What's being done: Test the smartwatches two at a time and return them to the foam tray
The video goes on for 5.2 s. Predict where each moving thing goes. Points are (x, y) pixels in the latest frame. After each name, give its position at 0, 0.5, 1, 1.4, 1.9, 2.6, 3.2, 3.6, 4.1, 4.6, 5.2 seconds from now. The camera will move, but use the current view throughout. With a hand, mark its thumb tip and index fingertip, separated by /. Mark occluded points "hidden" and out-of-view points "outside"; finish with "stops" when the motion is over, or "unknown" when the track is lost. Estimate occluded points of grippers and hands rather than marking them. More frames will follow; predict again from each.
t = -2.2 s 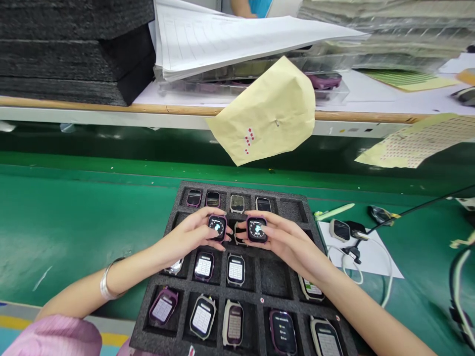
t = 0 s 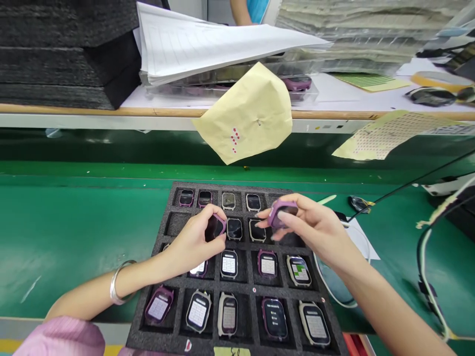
purple smartwatch: (215, 227) (208, 224) (207, 226) (208, 226) (208, 229) (207, 231) (206, 232) (205, 232) (212, 225) (216, 228) (209, 230)
purple smartwatch: (283, 215) (247, 217) (243, 220) (242, 226) (243, 230) (244, 232) (245, 233) (249, 237) (246, 221) (249, 226) (244, 232)
left hand: (222, 235)/(226, 224) (219, 230)/(222, 214) (219, 232)/(222, 215) (217, 233)/(221, 219) (216, 236)/(222, 223) (215, 237)/(220, 225) (215, 237)/(221, 223) (215, 238)/(220, 224) (216, 233)/(221, 210) (217, 235)/(224, 215) (220, 237)/(220, 223)
right hand: (276, 211)/(268, 205) (256, 217)/(238, 195) (248, 220)/(234, 204) (247, 234)/(236, 212) (248, 243)/(235, 216) (248, 246)/(234, 220) (250, 247)/(236, 221) (256, 257)/(242, 227) (252, 215)/(239, 206) (252, 226)/(240, 206) (250, 234)/(238, 207)

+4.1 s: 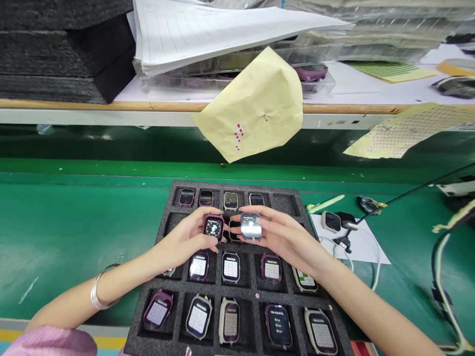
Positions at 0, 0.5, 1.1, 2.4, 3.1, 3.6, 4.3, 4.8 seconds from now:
purple smartwatch: (214, 228) (218, 232) (211, 233) (209, 236) (209, 240) (209, 240) (206, 241) (214, 227)
purple smartwatch: (251, 226) (254, 231) (248, 238) (245, 241) (247, 246) (247, 250) (248, 251) (249, 230)
left hand: (218, 238)/(224, 212) (220, 240)/(227, 218) (223, 241)/(223, 226) (219, 245)/(225, 228) (219, 249)/(226, 231) (218, 250)/(226, 232) (215, 250)/(224, 233) (216, 232)/(223, 210)
right hand: (258, 219)/(243, 208) (257, 231)/(245, 208) (255, 240)/(242, 210) (249, 252)/(237, 223) (250, 258)/(236, 230) (250, 263)/(235, 236) (250, 262)/(236, 236) (253, 228)/(237, 207)

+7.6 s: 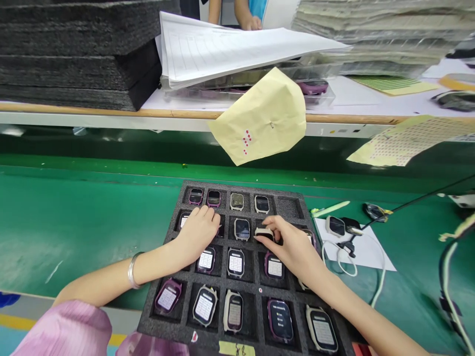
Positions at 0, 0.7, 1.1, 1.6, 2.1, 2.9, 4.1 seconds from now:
purple smartwatch: (218, 226) (225, 223) (218, 217) (218, 225) (219, 229) (218, 230) (216, 233)
beige smartwatch: (265, 233) (256, 212) (251, 221) (249, 223) (251, 230) (251, 233) (254, 235)
left hand: (216, 223)/(215, 224) (235, 207)/(237, 204) (237, 221)/(235, 208) (233, 229)/(235, 220) (229, 233)/(233, 226) (228, 235)/(231, 227) (227, 236)/(229, 230)
right hand: (258, 231)/(261, 227) (258, 204)/(247, 192) (253, 221)/(241, 202) (255, 225)/(242, 203) (254, 237)/(242, 212) (253, 242)/(241, 217) (256, 241)/(242, 217)

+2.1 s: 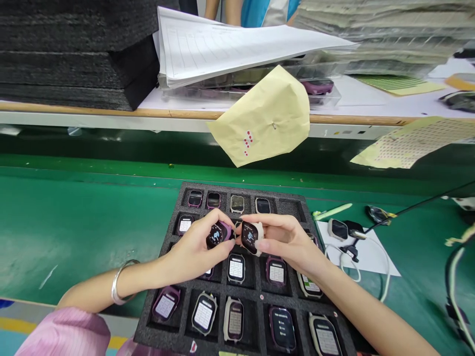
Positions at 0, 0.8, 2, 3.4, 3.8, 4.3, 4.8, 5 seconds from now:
purple smartwatch: (218, 234) (217, 235) (215, 238) (219, 226) (221, 228) (219, 226) (215, 224) (215, 229)
beige smartwatch: (252, 237) (252, 239) (258, 242) (250, 224) (272, 234) hidden hidden hidden
left hand: (229, 239)/(233, 232) (228, 241)/(231, 232) (227, 242)/(229, 236) (226, 228)/(231, 217) (231, 229)/(232, 220) (224, 232)/(227, 219) (223, 233)/(225, 220) (222, 236)/(225, 226)
right hand: (255, 244)/(242, 217) (254, 249)/(241, 222) (258, 249)/(242, 222) (251, 248)/(241, 206) (274, 246)/(264, 222) (243, 240)/(236, 232) (242, 238)/(238, 222) (240, 242)/(241, 239)

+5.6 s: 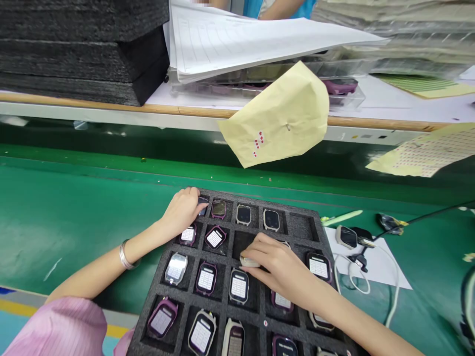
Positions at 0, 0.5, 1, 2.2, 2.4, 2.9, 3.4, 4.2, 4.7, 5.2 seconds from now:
beige smartwatch: (250, 261) (274, 220) (253, 229) (253, 243) (254, 244) (259, 247) (258, 245) (254, 231) (254, 230) (254, 234)
purple smartwatch: (202, 206) (211, 206) (214, 214) (213, 225) (212, 227) (214, 230) (213, 227) (218, 218) (220, 222) (221, 227)
left hand: (204, 201)/(200, 200) (220, 194)/(224, 190) (228, 221)/(233, 202) (222, 230)/(233, 215) (224, 230)/(233, 214) (222, 235)/(235, 218) (223, 235)/(235, 214) (229, 227)/(229, 203) (222, 226)/(231, 207) (225, 229)/(233, 211)
right hand: (243, 261)/(242, 262) (265, 207)/(255, 200) (257, 231)/(242, 204) (259, 242)/(240, 219) (262, 246)/(242, 221) (268, 250)/(246, 222) (266, 249)/(246, 222) (260, 228)/(243, 209) (259, 227)/(244, 204) (251, 241)/(241, 206)

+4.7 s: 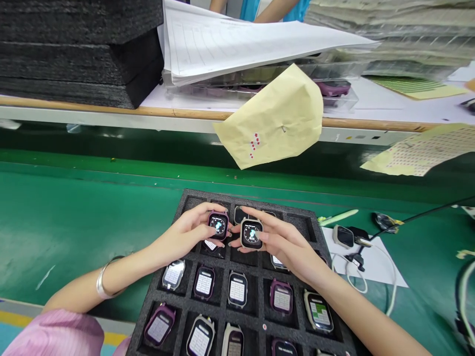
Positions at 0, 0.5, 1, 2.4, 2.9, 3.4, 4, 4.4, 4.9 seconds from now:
beige smartwatch: (252, 233) (251, 237) (243, 252) stops
purple smartwatch: (217, 225) (219, 230) (216, 231) (194, 209) stops
beige smartwatch: (269, 219) (269, 219) (269, 219) (276, 231) (269, 233) (263, 234) (261, 237) (262, 242) (263, 243)
purple smartwatch: hidden hidden hidden hidden (222, 210) (223, 216) (225, 230) (226, 234) (224, 234)
left hand: (219, 230)/(228, 210) (223, 233)/(231, 214) (226, 233)/(228, 219) (221, 209)/(223, 211) (230, 212)/(226, 208) (239, 218)/(235, 211) (234, 234)/(238, 226) (234, 239)/(240, 231) (233, 240)/(240, 232)
right hand: (256, 230)/(241, 206) (248, 244)/(239, 209) (245, 268)/(233, 238) (272, 220)/(259, 203) (274, 239)/(261, 211) (267, 238)/(255, 211) (265, 242)/(252, 213) (263, 250)/(252, 221) (263, 251)/(253, 222)

